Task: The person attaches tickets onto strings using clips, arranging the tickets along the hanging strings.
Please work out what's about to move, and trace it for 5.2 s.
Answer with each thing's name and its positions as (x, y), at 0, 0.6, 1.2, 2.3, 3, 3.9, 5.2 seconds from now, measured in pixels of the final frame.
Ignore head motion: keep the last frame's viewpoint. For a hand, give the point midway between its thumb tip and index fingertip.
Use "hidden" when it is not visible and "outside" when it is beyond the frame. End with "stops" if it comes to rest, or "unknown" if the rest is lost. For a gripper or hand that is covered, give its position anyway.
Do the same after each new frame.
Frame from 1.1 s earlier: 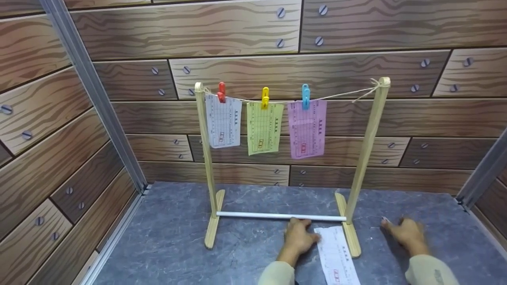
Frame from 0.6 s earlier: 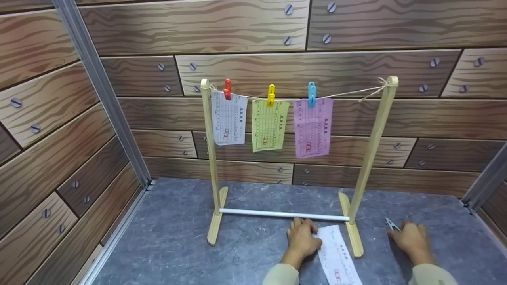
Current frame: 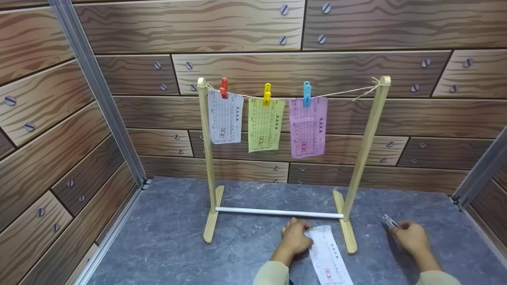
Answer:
white paper ticket: (328, 256) (326, 255) (321, 255) (319, 225) (332, 175) (332, 118) (349, 115)
gray clothespin: (391, 222) (390, 224) (395, 218) (383, 192) (386, 177) (396, 174) (405, 176)
left hand: (315, 235) (312, 232) (313, 227) (315, 200) (323, 153) (332, 111) (340, 110)
right hand: (398, 227) (400, 222) (398, 212) (386, 191) (392, 174) (403, 172) (412, 174)

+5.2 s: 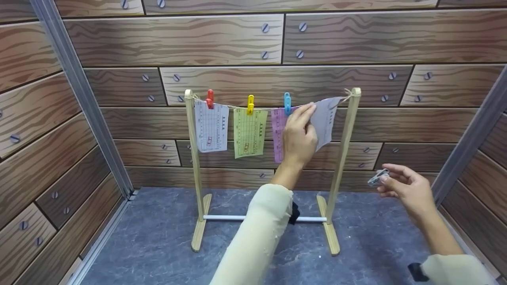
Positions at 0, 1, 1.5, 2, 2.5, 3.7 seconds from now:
white paper ticket: (325, 123) (331, 133) (336, 136) (332, 135) (333, 132) hidden
gray clothespin: (378, 178) (356, 111) (343, 96) (342, 91) (345, 88) hidden
left hand: (317, 119) (320, 103) (319, 107) (323, 109) (321, 111) unknown
right hand: (384, 175) (361, 111) (350, 96) (349, 90) (351, 89) unknown

